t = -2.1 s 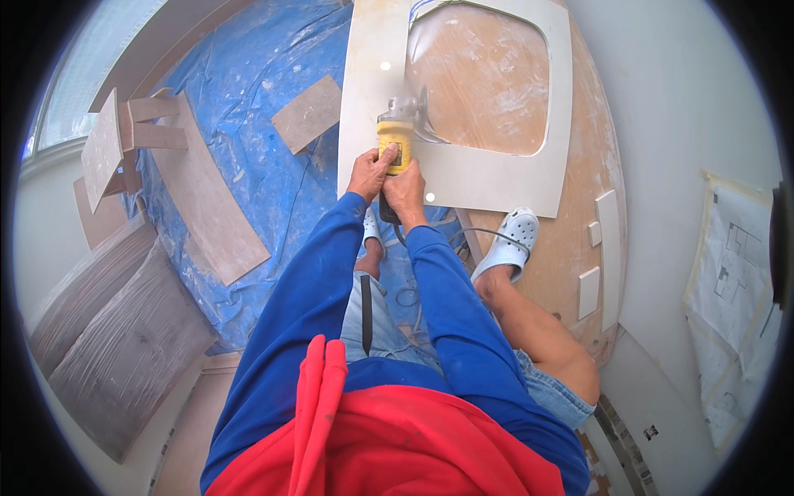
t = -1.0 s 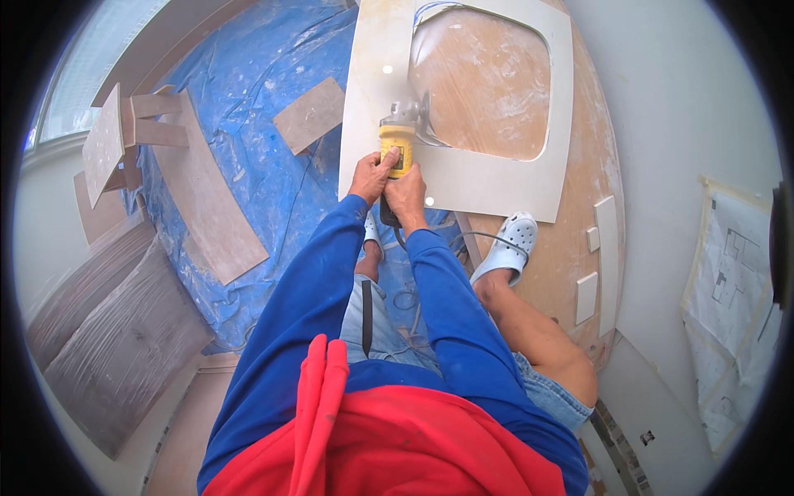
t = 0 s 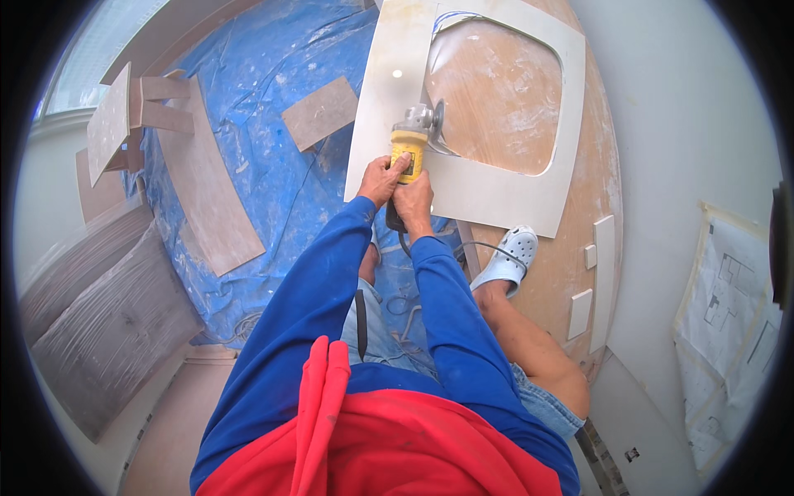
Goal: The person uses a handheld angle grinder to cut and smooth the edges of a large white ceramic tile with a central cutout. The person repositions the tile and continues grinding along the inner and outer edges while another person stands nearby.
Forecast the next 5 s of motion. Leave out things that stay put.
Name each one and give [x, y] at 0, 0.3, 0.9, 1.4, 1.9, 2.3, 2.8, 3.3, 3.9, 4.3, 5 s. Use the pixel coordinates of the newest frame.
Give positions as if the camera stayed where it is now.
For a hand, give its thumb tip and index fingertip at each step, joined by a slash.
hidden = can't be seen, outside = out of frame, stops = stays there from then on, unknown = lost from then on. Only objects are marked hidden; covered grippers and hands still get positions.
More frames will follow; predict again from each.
right hand: [388, 172]/[406, 170] [386, 172]/[406, 170] [384, 171]/[406, 168] [387, 176]/[411, 171] [389, 177]/[409, 172] [388, 178]/[405, 174] [389, 178]/[408, 175] [383, 180]/[409, 176] [382, 181]/[409, 176] [383, 184]/[412, 178] [395, 187]/[422, 180]

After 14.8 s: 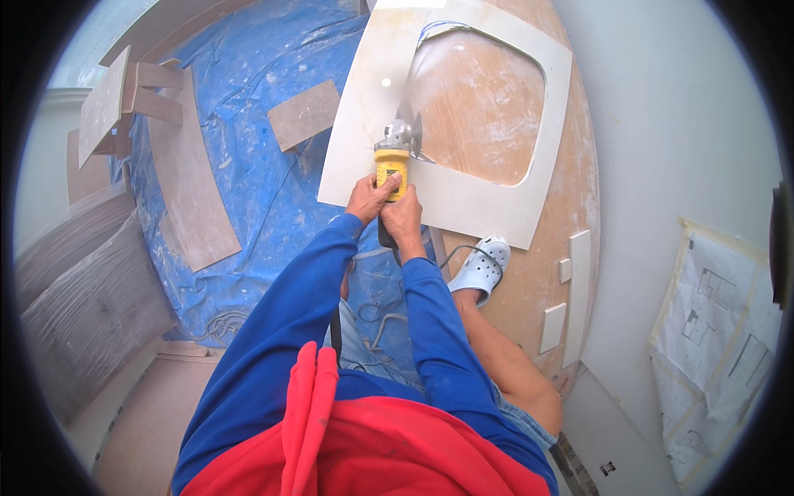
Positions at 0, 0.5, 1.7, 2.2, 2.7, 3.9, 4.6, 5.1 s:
yellow angle grinder: [392, 166] [388, 172] [390, 163] [388, 168] [388, 169] [507, 158] [518, 176] [499, 188]
large white tile with central cutout: [440, 197] [440, 197] [440, 197] [440, 197] [440, 197] [423, 193] [414, 190] [414, 190]
left hand: [398, 175]/[394, 183] [395, 180]/[394, 185] [397, 171]/[395, 179] [396, 177]/[393, 187] [398, 175]/[394, 188] [370, 201]/[374, 201] [283, 236]/[290, 239] [204, 227]/[211, 227]
right hand: [374, 192]/[398, 189] [376, 198]/[400, 193] [374, 191]/[400, 184] [376, 198]/[401, 193] [377, 198]/[403, 194] [490, 192]/[507, 180] [489, 201]/[507, 197] [461, 206]/[478, 205]

